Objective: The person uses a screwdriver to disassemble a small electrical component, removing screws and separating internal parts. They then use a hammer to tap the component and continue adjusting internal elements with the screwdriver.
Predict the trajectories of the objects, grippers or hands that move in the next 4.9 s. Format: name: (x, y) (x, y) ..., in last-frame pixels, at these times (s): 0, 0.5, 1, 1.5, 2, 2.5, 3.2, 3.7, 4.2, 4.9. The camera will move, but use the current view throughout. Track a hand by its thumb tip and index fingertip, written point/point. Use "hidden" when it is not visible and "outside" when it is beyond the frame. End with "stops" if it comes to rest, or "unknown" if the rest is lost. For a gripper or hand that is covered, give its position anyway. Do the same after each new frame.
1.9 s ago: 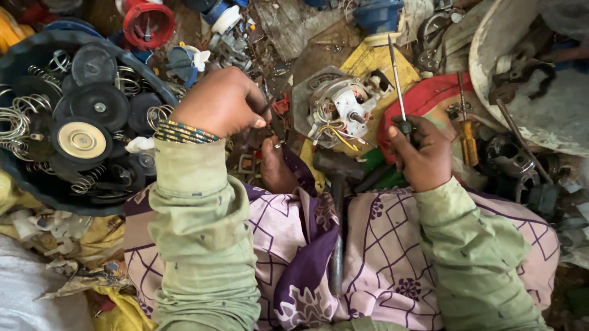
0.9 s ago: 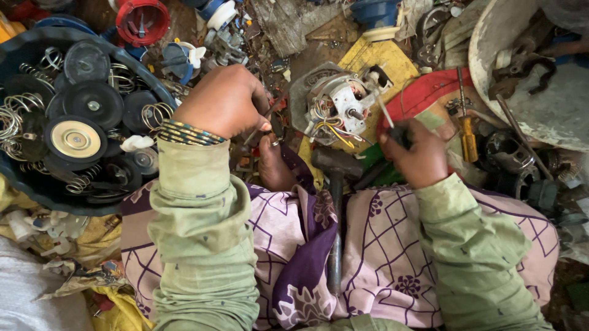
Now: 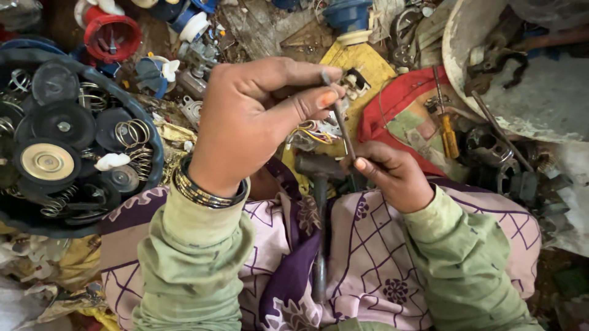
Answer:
small electric motor with wires: (318, 124) (318, 124) (318, 124) (318, 124) (318, 124) (321, 110) (317, 110) (326, 104) stops
long dark-handled screwdriver: (347, 143) (348, 146) (331, 123) (342, 117) (395, 137) (403, 93) (442, 114) (384, 144) (376, 138) (382, 126)
left hand: (326, 96)/(331, 75) (331, 93)/(337, 82) (262, 43)/(282, 53) (268, 26)/(295, 47) (274, 38)/(293, 45) (334, 115)/(313, 70) (313, 156)/(297, 71) (318, 148)/(309, 55) (323, 146)/(317, 55) (326, 148)/(322, 52)
right hand: (357, 165)/(349, 164) (356, 164)/(348, 162) (363, 174)/(358, 158) (379, 162)/(369, 148) (404, 158)/(386, 147) (403, 142)/(403, 116) (448, 158)/(460, 125) (439, 194)/(432, 160) (428, 184)/(426, 152) (419, 156)/(422, 125)

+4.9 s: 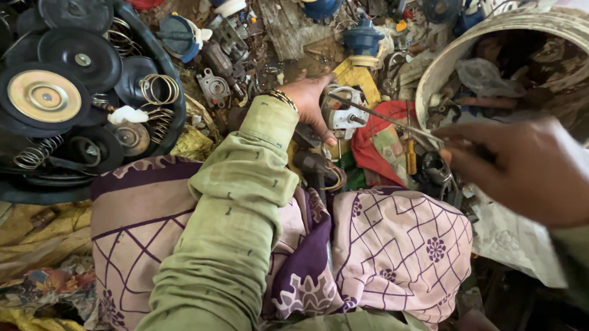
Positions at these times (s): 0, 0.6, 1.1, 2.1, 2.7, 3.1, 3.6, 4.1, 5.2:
small electric motor with wires: (344, 109) (345, 107) (347, 106) (329, 95) (343, 108) (344, 107) (335, 110) (319, 113) (317, 114)
long dark-handled screwdriver: (410, 129) (401, 102) (395, 98) (372, 89) (387, 99) (383, 99) (415, 121) (388, 115) hidden
left hand: (331, 147)/(334, 66) (337, 145)/(345, 70) (335, 144)/(336, 66) (331, 135)/(327, 67) (338, 146)/(336, 66) (337, 144)/(333, 70) (329, 147)/(325, 73) (310, 146)/(321, 77) (307, 148)/(328, 81)
right hand: (440, 153)/(437, 133) (431, 118)/(414, 103) (467, 121)/(417, 91) (413, 109)/(399, 95) (438, 112)/(410, 99) (450, 114)/(409, 94) (451, 152)/(438, 122) (388, 138)/(401, 131) (352, 147)/(359, 132)

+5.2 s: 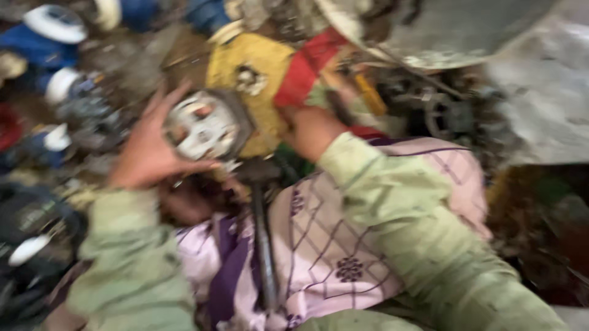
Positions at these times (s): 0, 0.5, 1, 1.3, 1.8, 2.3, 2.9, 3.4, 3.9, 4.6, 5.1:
small electric motor with wires: (202, 127) (204, 106) (188, 113) (204, 127) (210, 121) (217, 122) (206, 122) (207, 124) (199, 129) (199, 127) (188, 139)
metal hammer: (260, 211) (260, 211) (260, 211) (260, 211) (260, 211) (260, 211) (260, 211) (260, 211) (250, 238) (355, 227) (223, 182)
left hand: (215, 166)/(189, 87) (229, 142)/(185, 71) (207, 111)/(152, 81) (191, 119)/(155, 90) (243, 161)/(159, 98) (224, 162)/(181, 79) (218, 166)/(145, 80) (190, 169)/(167, 153) (185, 165)/(174, 164) (182, 165)/(172, 165) (176, 170)/(159, 156)
right hand: (270, 133)/(276, 107) (244, 139)/(246, 121) (251, 142)/(242, 117) (257, 125)/(254, 108) (258, 123)/(254, 108) (254, 129)/(258, 116) (244, 146)/(259, 137) (259, 204)/(266, 192) (218, 229)/(216, 240) (308, 318)/(340, 242) (220, 214)/(249, 206)

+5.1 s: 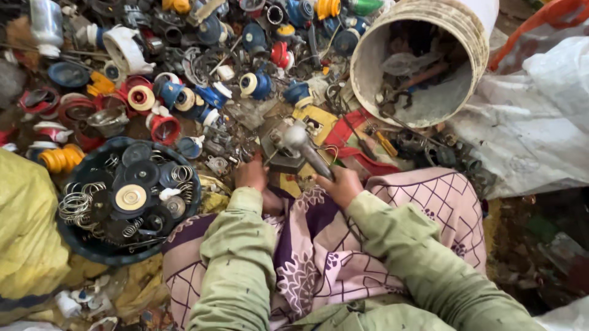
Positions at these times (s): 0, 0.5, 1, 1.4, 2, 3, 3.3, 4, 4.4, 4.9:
small electric motor with wires: (283, 142) (287, 135) (286, 136) (287, 132) (293, 131) (297, 134) (295, 135) (290, 136) stops
metal hammer: (308, 154) (399, 93) (349, 149) (348, 154) (347, 154) (348, 153) (348, 151) (320, 145) (398, 130) (322, 152)
left hand: (273, 158)/(263, 151) (272, 158)/(264, 160) (283, 154)/(264, 148) (302, 127)/(264, 114) (307, 143)/(276, 115) (308, 147)/(283, 117) (306, 151)/(279, 113) stops
right hand: (306, 169)/(321, 174) (346, 141)/(348, 141) (336, 149)/(342, 171) (329, 137)/(339, 150) (329, 142)/(338, 153) (328, 140)/(335, 150) (329, 146)/(337, 153) (323, 162)/(330, 171) (371, 151)/(365, 160) (331, 168)/(337, 182)

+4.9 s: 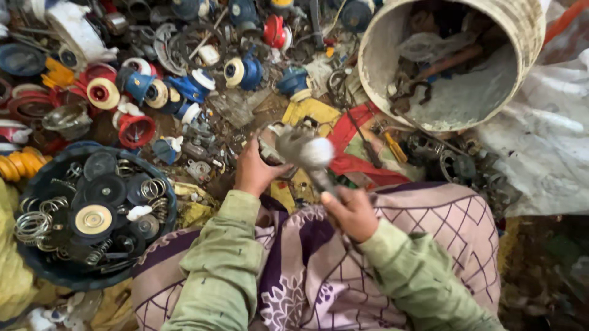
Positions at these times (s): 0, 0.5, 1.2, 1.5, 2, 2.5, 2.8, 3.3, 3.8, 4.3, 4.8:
small electric motor with wires: (274, 143) (275, 144) (274, 145) (275, 146) (274, 148) (284, 150) (276, 148) (274, 148) (282, 156) (283, 155) (280, 148)
metal hammer: (316, 167) (304, 166) (316, 159) (346, 169) stops
left hand: (295, 162)/(261, 121) (296, 165)/(262, 121) (294, 166)/(259, 124) (294, 164)/(259, 127) (291, 164)/(256, 131) (289, 173)/(273, 130) (283, 165)/(263, 130) (289, 167)/(255, 129) (292, 177)/(269, 134) (294, 173)/(273, 136) (291, 164)/(256, 120)
right hand: (323, 194)/(329, 208) (313, 190)/(326, 207) (324, 183)/(329, 205) (329, 161)/(339, 174) (330, 156)/(334, 164) (330, 158)/(331, 165) (327, 159)/(329, 165) (329, 162)/(330, 168) (329, 162)/(330, 169) (329, 160)/(331, 167) (330, 154)/(331, 165)

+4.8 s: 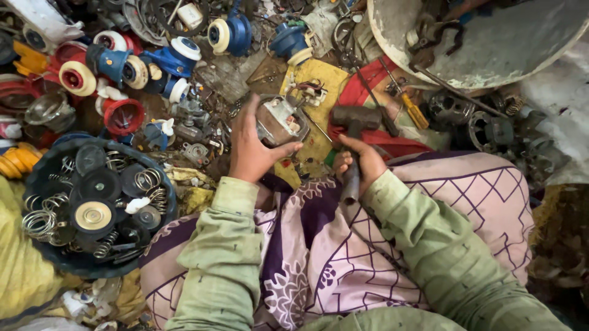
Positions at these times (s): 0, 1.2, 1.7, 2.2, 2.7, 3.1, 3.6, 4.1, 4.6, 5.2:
metal hammer: (354, 140) (352, 137) (352, 138) (352, 138) (352, 137) (351, 137) (343, 145) stops
grey-handled flat screwdriver: hidden (233, 141) (222, 142) (210, 142) (220, 130) (219, 132) (194, 166) (226, 174) (318, 188) (315, 154)
left hand: (292, 141)/(248, 94) (227, 143)/(225, 140) (247, 143)/(244, 137) (216, 138)/(210, 135) (183, 121)/(196, 122) (180, 120)/(196, 123) (212, 113)/(215, 135) (244, 118)/(247, 144) (298, 147)/(307, 160) (277, 143)/(281, 134)
right hand: (336, 127)/(338, 139) (335, 133)/(333, 140) (335, 133)/(333, 141) (335, 134)/(332, 141) (335, 136)/(333, 143) (335, 135)/(332, 142) (316, 175)/(356, 136) (349, 150)/(333, 109) (317, 168)/(304, 157) (311, 167)/(308, 158)

